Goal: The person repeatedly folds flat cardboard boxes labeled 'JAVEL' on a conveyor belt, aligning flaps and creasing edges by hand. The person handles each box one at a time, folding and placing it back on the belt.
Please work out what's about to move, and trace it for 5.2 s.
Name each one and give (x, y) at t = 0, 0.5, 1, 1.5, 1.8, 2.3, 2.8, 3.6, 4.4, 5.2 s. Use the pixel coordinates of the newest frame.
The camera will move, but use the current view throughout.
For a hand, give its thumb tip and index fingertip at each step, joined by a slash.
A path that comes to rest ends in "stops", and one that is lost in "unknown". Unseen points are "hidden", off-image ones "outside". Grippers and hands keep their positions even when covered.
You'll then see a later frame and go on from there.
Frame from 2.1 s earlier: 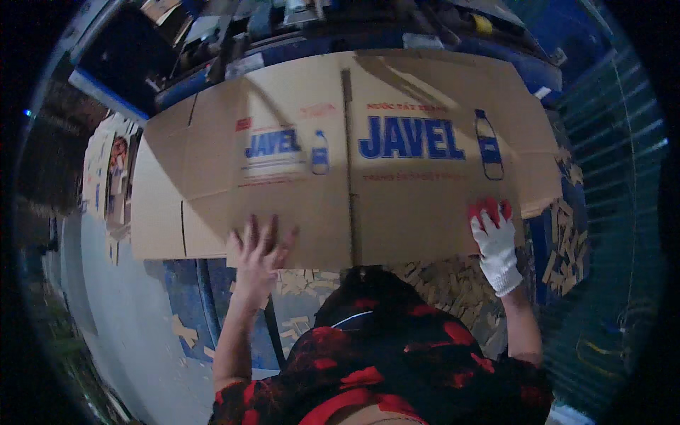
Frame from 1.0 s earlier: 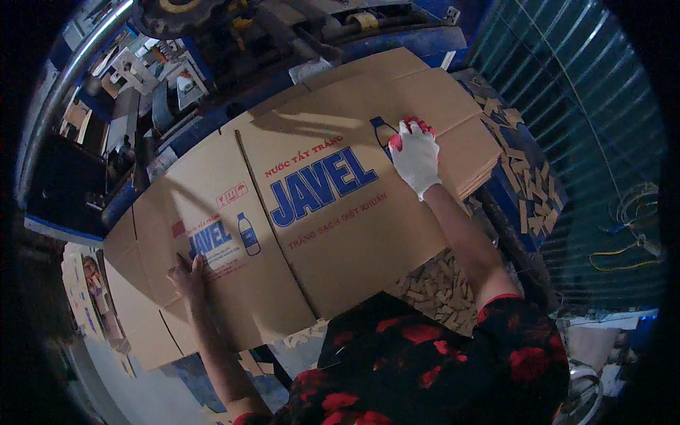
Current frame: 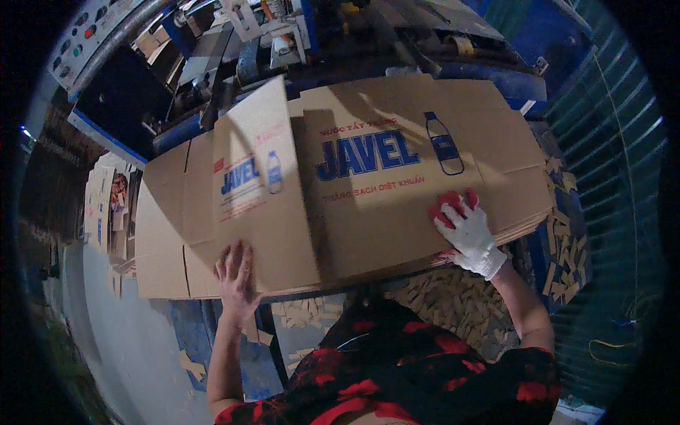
JAVEL cardboard box: (345, 183) (336, 133) (291, 59) hidden hidden hidden hidden hidden hidden hidden
JAVEL cardboard box: (175, 223) (175, 223) (175, 223) (281, 215) (351, 206) (368, 203) (312, 223) (296, 95) hidden hidden
JAVEL cardboard box: hidden hidden hidden hidden hidden hidden (168, 234) (168, 234) (292, 200) (270, 114)
left hand: (274, 286)/(249, 249) (240, 231)/(236, 198) (258, 147)/(239, 126) (169, 268)/(154, 278) (134, 276)/(140, 267) (126, 271)/(132, 264) (285, 288)/(299, 265) (270, 182)/(276, 156) (172, 276)/(164, 279) (147, 241)/(162, 222)
right hand: (445, 257)/(438, 220) (420, 201)/(411, 170) (406, 96)/(401, 74) (517, 231)/(532, 205) (522, 268)/(516, 254) (518, 240)/(527, 224) (454, 243)/(449, 233) (420, 141)/(407, 128) (462, 265)/(451, 229) (627, 137)/(611, 103)

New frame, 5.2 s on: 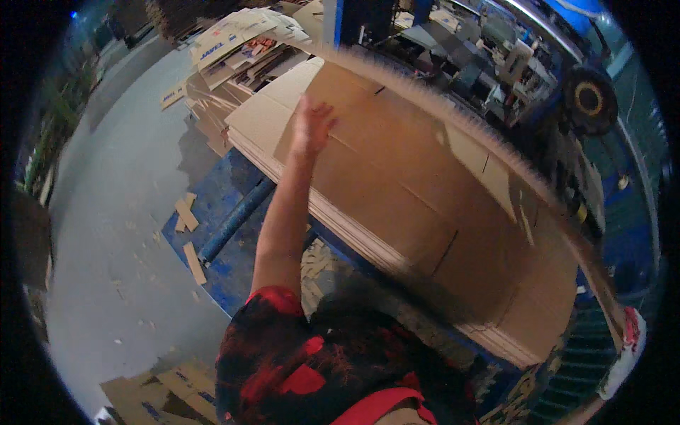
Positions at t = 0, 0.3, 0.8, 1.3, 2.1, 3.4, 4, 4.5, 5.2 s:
JAVEL cardboard box: (489, 138) (494, 131) (461, 216) (488, 256) (480, 227) (521, 111) hidden hidden hidden
JAVEL cardboard box: (430, 202) (430, 202) (430, 202) (430, 202) (430, 202) (442, 200) (451, 244) (472, 239) (469, 212)
left hand: (300, 95)/(315, 98) (306, 84)/(331, 74) (224, 141)/(233, 133) (263, 157)/(263, 147) (350, 230)/(381, 228) (254, 114)/(241, 110) (241, 113)/(235, 109) (306, 180)/(313, 160) (373, 207)/(400, 198)

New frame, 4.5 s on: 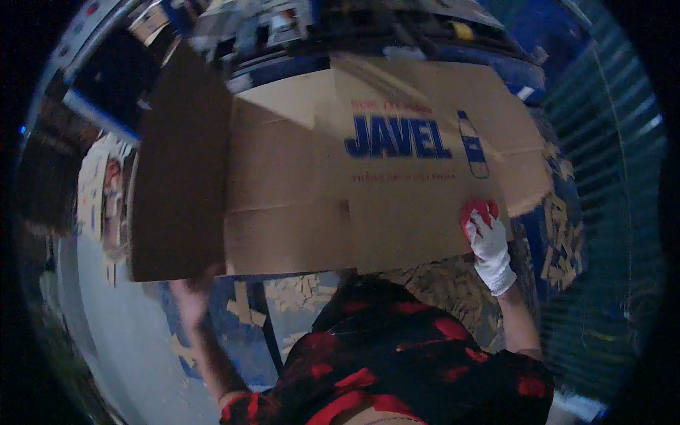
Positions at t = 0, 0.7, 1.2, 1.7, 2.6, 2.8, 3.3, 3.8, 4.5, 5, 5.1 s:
JAVEL cardboard box: (356, 170) (334, 149) (308, 50) hidden hidden hidden hidden hidden hidden hidden hidden
JAVEL cardboard box: (526, 159) (526, 159) (526, 159) (320, 175) (342, 179) (338, 173) (334, 151) (313, 67) hidden hidden hidden
JAVEL cardboard box: hidden hidden hidden hidden (164, 206) (164, 206) (164, 206) (164, 206) (301, 176) (314, 176) (330, 177)
left hand: (202, 271)/(191, 254) (255, 238)/(262, 213) (249, 101)/(253, 80) (142, 260)/(134, 264) (177, 284)/(164, 265) (261, 264)/(267, 236) (259, 236)/(263, 209) (259, 113)/(264, 91) (154, 260)/(139, 263) (154, 261)/(133, 264) (150, 266)/(133, 267)
right hand: (474, 226)/(475, 210) (437, 188)/(437, 185) (408, 74)/(394, 60) (494, 183)/(502, 159) (476, 233)/(482, 221) (448, 233)/(444, 225) (443, 200)/(431, 188) (417, 87)/(398, 75) (512, 188)/(531, 168) (517, 229)/(521, 212) (524, 223)/(525, 207)

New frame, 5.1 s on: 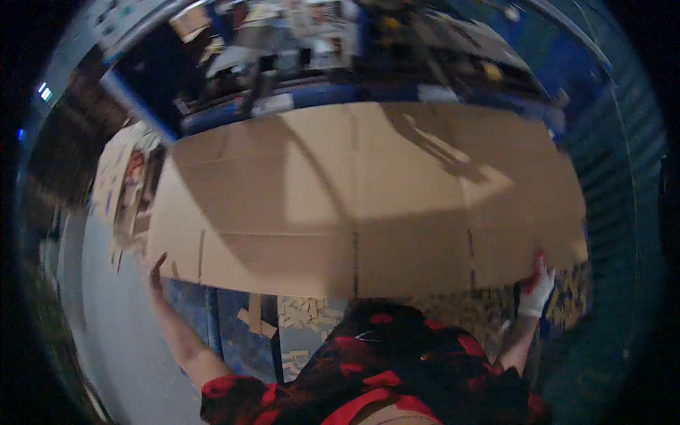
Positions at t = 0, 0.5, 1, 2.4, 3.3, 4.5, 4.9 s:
JAVEL cardboard box: (361, 202) (383, 205) (370, 197) (366, 197) (368, 188) (339, 69) hidden
JAVEL cardboard box: hidden hidden (200, 193) (200, 193) (200, 193) (200, 193) (319, 200)
left hand: (166, 254)/(148, 251) (157, 254)/(159, 245) (292, 272)/(303, 248) (248, 183)/(235, 177) (280, 265)/(268, 221) (283, 139)/(275, 122) (170, 250)/(151, 256)
right hand: (535, 266)/(538, 251) (580, 234)/(582, 222) (455, 255)/(448, 239) (467, 179)/(476, 166) (465, 230)/(473, 203) (443, 107)/(448, 88) (510, 226)/(522, 201)

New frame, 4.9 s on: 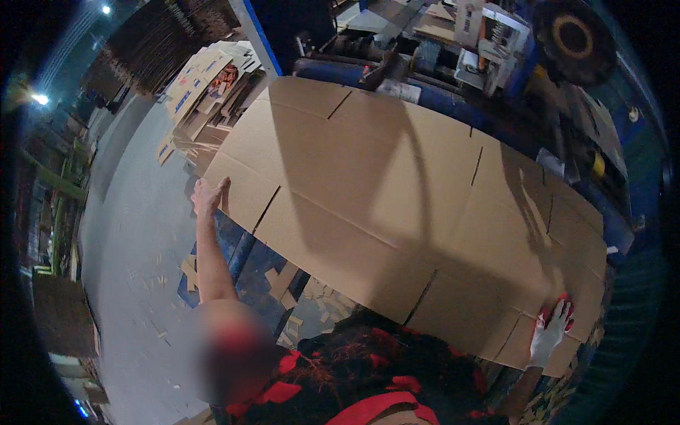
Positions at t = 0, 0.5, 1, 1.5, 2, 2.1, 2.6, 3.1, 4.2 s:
JAVEL cardboard box: (414, 218) (469, 256) (469, 241) (464, 244) (450, 229) (446, 225) (459, 225) (481, 235) (489, 107)
left hand: (228, 179)/(205, 176) (225, 173)/(219, 167) (309, 248)/(329, 229) (345, 266)/(377, 257) (372, 183)/(350, 153) (373, 174)/(345, 148) (367, 173)/(338, 149) (342, 273)/(346, 216) (397, 117)/(408, 99)
right hand: (543, 317)/(564, 301) (537, 369)/(544, 361) (507, 333)/(509, 326) (510, 325)/(514, 319) (551, 274)/(566, 264) (551, 263)/(565, 258) (546, 262)/(561, 256) (509, 323)/(528, 299) (537, 168)/(546, 157)

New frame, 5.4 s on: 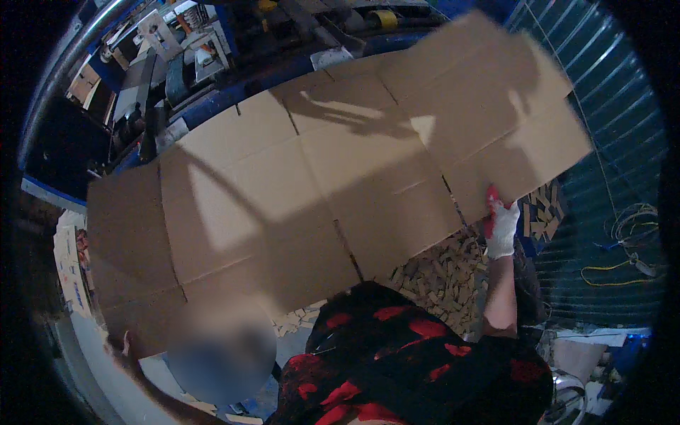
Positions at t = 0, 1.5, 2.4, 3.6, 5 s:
JAVEL cardboard box: (319, 197) (287, 188) (294, 185) (264, 139) hidden
JAVEL cardboard box: hidden (140, 276) (140, 276) (140, 276) (332, 197)
left hand: (117, 335)/(110, 327) (263, 301)/(251, 262) (220, 233)/(182, 225) (218, 246)/(201, 223) (132, 327)/(125, 322)
right hand: (488, 199)/(495, 182) (448, 214)/(425, 198) (394, 124)/(399, 104) (357, 166)/(352, 128) (500, 201)/(508, 189)

